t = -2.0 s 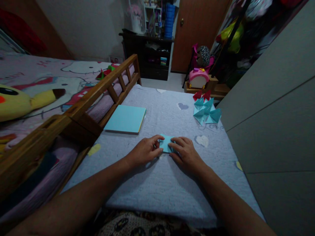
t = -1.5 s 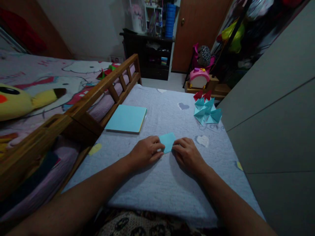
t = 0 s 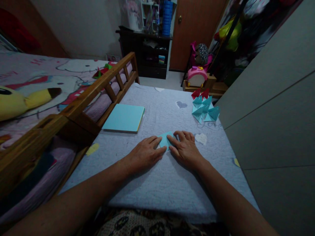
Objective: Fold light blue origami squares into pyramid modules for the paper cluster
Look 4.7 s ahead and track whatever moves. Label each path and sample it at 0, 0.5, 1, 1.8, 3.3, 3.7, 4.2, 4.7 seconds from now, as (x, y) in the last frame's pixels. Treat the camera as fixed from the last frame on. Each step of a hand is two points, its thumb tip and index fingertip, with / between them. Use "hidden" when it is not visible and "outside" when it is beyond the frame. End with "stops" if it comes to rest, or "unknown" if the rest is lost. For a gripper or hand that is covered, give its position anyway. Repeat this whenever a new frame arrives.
left hand: (161, 155)/(166, 150) (162, 156)/(167, 146) (163, 157)/(163, 143) (163, 149)/(162, 141) (167, 147)/(166, 146) (168, 145)/(166, 145) (169, 144)/(168, 144) (169, 141)/(168, 142)
right hand: (170, 147)/(168, 138) (169, 154)/(166, 140) (180, 156)/(177, 151) (175, 150)/(174, 142) (180, 143)/(181, 138) (179, 140)/(181, 138) (179, 142)/(179, 141) (179, 143)/(179, 143)

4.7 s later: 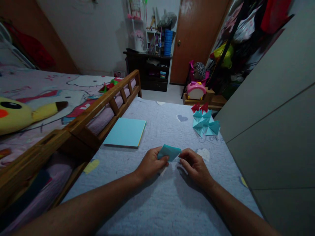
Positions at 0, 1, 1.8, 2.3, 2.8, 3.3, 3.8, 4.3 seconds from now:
left hand: (171, 158)/(169, 159) (167, 155)/(167, 155) (167, 157)/(167, 156) (168, 158)/(165, 146) (170, 159)/(167, 157) (170, 161)/(168, 152) (167, 162)/(167, 148) (167, 161)/(169, 151)
right hand: (181, 160)/(180, 160) (178, 150)/(180, 149) (180, 152)/(178, 149) (176, 154)/(179, 152) (183, 152)/(178, 153) (178, 157)/(176, 159) (179, 152)/(177, 157) (178, 155)/(177, 159)

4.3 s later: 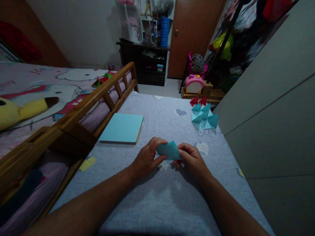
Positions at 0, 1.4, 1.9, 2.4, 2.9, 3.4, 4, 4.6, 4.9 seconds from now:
left hand: (165, 156)/(167, 145) (163, 156)/(163, 152) (164, 155)/(168, 157) (165, 153)/(169, 154) (163, 151)/(166, 152) (164, 152)/(166, 153) (162, 156)/(167, 157) stops
right hand: (177, 150)/(175, 153) (175, 149)/(176, 153) (175, 149)/(177, 153) (178, 147)/(178, 147) (177, 149)/(177, 148) (178, 148)/(177, 148) (177, 149)/(176, 150) stops

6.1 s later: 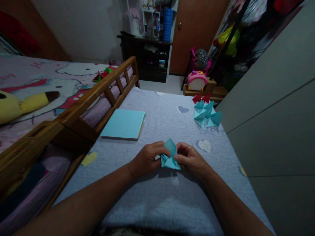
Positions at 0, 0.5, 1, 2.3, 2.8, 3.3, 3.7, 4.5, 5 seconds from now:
light blue folded origami paper: (170, 155) (172, 150) (170, 148) (170, 154) (169, 159) (168, 160) (169, 159) (170, 159) (172, 163)
left hand: (167, 158)/(170, 160) (165, 155)/(169, 157) (166, 153)/(168, 155) (167, 158)/(169, 158) (169, 161)/(175, 156) (170, 163)/(174, 161) (167, 161)/(171, 161) (166, 162)/(172, 164) (166, 167)/(173, 169)
right hand: (174, 158)/(176, 155) (179, 150)/(173, 151) (179, 152)/(173, 150) (176, 159)/(173, 153) (174, 162)/(174, 157) (172, 161)/(175, 157) (175, 154)/(173, 156) (173, 152)/(171, 156) (171, 152)/(174, 154)

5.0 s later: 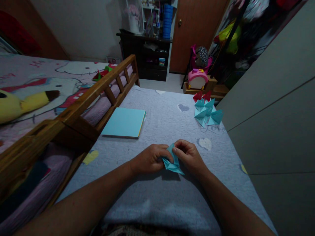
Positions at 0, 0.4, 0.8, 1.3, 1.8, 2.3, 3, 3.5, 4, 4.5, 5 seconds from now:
right hand: (171, 150)/(175, 152) (173, 148)/(173, 153) (172, 147)/(174, 153) (173, 148)/(176, 153) (174, 147)/(177, 152) (175, 149)/(175, 152) (174, 149)/(174, 153) (175, 148)/(175, 152) (175, 149)/(175, 152) (174, 149)/(175, 153) (177, 144)/(177, 147)

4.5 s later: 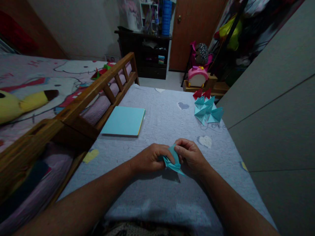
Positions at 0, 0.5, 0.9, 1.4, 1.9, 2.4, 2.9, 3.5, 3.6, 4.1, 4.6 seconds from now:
light blue folded origami paper: (174, 161) (172, 156) (166, 148) (165, 148) (167, 152) (168, 154) (167, 154) (168, 153) stops
left hand: (171, 165)/(177, 168) (168, 161)/(174, 163) (167, 150)/(169, 149) (167, 149)/(170, 147) (168, 153)/(171, 154) (169, 154)/(166, 155) (172, 157)/(172, 153) (170, 156)/(171, 156) stops

